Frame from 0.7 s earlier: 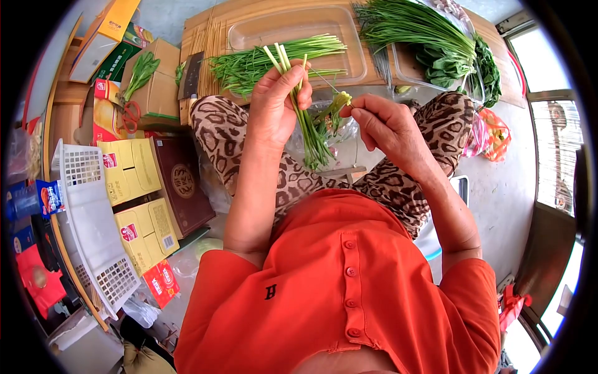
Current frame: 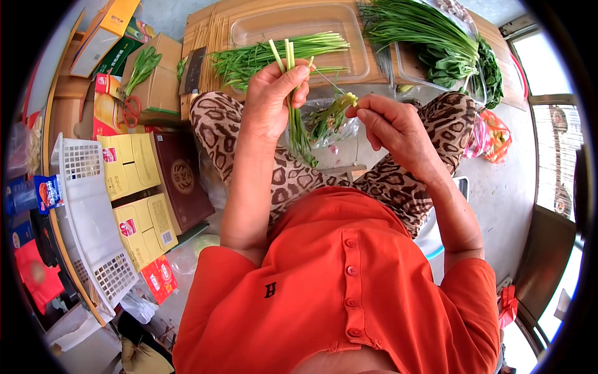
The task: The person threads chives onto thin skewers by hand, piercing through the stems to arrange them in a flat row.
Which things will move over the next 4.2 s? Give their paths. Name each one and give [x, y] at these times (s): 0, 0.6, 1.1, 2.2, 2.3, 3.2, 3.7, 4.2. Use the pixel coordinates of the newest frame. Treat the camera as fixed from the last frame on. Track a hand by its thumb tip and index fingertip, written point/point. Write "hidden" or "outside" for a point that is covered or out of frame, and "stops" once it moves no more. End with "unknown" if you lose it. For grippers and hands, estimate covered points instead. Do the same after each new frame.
left hand: [303, 69]/[309, 67] [322, 84]/[326, 83] [294, 64]/[310, 64] [304, 67]/[311, 64] [303, 66]/[311, 65] [305, 71]/[311, 70] [309, 77]/[314, 77] [328, 88]/[333, 86]

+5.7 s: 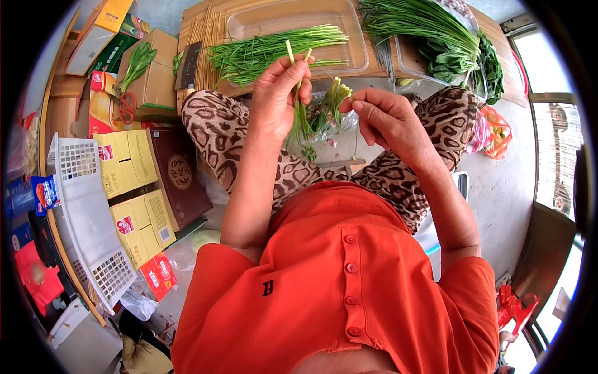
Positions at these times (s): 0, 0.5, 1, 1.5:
small bunch of loose chives: [298, 105] [296, 106] [290, 107] [283, 109]

